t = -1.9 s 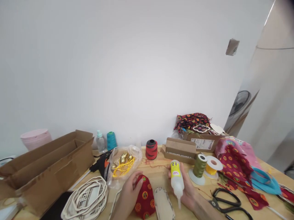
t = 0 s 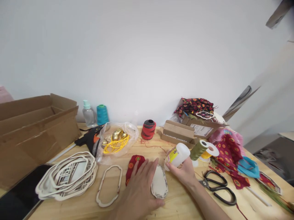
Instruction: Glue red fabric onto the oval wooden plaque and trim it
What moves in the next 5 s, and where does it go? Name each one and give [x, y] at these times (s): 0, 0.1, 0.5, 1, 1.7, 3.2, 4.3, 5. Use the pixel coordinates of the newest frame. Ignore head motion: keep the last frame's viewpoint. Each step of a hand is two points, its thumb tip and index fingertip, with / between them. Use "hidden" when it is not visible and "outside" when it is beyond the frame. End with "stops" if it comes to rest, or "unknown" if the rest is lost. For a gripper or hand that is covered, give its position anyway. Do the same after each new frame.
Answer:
white glue bottle with yellow label: [177, 156] [176, 155] [179, 157] [183, 155] [179, 153] [177, 154] [181, 150] [182, 149]
left hand: [159, 203]/[157, 161] [159, 203]/[156, 161] [158, 204]/[157, 162] [160, 203]/[157, 164] [162, 198]/[156, 164] unknown
right hand: [166, 161]/[169, 158] [165, 160]/[168, 157] [168, 160]/[171, 155] [172, 156]/[174, 154] [180, 146]/[175, 150] [166, 164]/[168, 157] [170, 159]/[171, 154] [177, 150]/[174, 152]

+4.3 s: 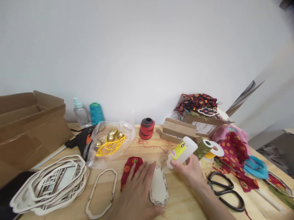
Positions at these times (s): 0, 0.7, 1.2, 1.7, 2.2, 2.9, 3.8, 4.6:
right hand: [169, 161]/[171, 156] [178, 151]/[174, 153] [179, 152]/[173, 149] [179, 153]/[177, 151] [176, 153]/[174, 153] [173, 156]/[172, 154] stops

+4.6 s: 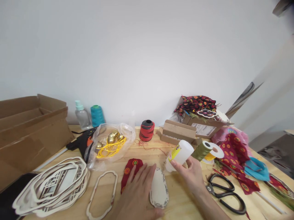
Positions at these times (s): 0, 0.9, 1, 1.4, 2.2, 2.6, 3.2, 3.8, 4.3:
white glue bottle with yellow label: [179, 155] [178, 156] [179, 156] [179, 156] [179, 158] [178, 158] [182, 155] [174, 152] [168, 157]
right hand: [171, 159]/[171, 157] [170, 161]/[171, 161] [170, 162]/[171, 161] [170, 161]/[171, 160] [168, 163]/[170, 160] [168, 165]/[170, 160] [172, 161]/[172, 158] [164, 158]/[166, 156] [158, 163]/[160, 163]

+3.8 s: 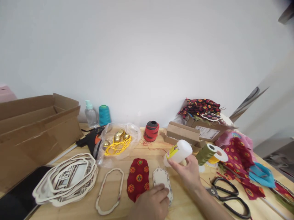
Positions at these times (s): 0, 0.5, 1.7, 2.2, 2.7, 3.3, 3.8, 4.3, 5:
white glue bottle with yellow label: [178, 153] [173, 157] [171, 159] [173, 156] [171, 158] [173, 154] [172, 154] [173, 153] [172, 157]
left hand: [168, 200]/[169, 200] [169, 201]/[170, 200] [169, 200]/[171, 200] [171, 201]/[171, 201] [171, 200]/[171, 202] [162, 202]/[167, 197] [161, 203]/[167, 197] [164, 205]/[170, 200] [168, 205]/[171, 203]
right hand: [169, 157]/[170, 155] [163, 162]/[165, 162] [161, 164]/[164, 163] [164, 160]/[164, 160] [162, 162]/[163, 162] [165, 158]/[166, 158] [162, 160]/[165, 161] [165, 158]/[165, 157] [162, 163]/[163, 162]

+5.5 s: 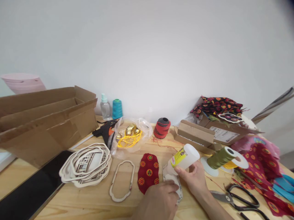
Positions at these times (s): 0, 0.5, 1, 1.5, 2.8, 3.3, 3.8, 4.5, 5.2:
white glue bottle with yellow label: [183, 158] [183, 157] [186, 155] [187, 155] [186, 156] [193, 152] [190, 153] [190, 152] [193, 154]
left hand: [179, 201]/[184, 203] [177, 203]/[182, 201] [179, 203]/[184, 202] [178, 203]/[184, 201] [177, 204]/[183, 200] [177, 205]/[182, 199] [174, 203]/[181, 197] [176, 203]/[183, 199] [180, 203]/[179, 194]
right hand: [174, 165]/[174, 163] [174, 162]/[174, 160] [175, 159]/[175, 158] [177, 158]/[176, 156] [175, 160]/[175, 158] [183, 155]/[182, 153] [180, 157]/[180, 155] [180, 155]/[180, 153] [181, 157]/[182, 154]

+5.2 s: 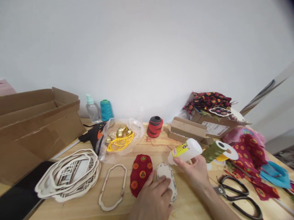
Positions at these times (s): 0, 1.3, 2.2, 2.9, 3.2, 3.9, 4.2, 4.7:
left hand: [175, 203]/[174, 193] [172, 205]/[173, 192] [183, 219]/[176, 219] [178, 214]/[177, 205] [178, 211]/[178, 207] [178, 211]/[179, 207] [178, 211]/[179, 207] [177, 208]/[179, 207]
right hand: [174, 156]/[175, 153] [182, 148]/[179, 147] [177, 154]/[180, 152] [172, 155]/[177, 153] stops

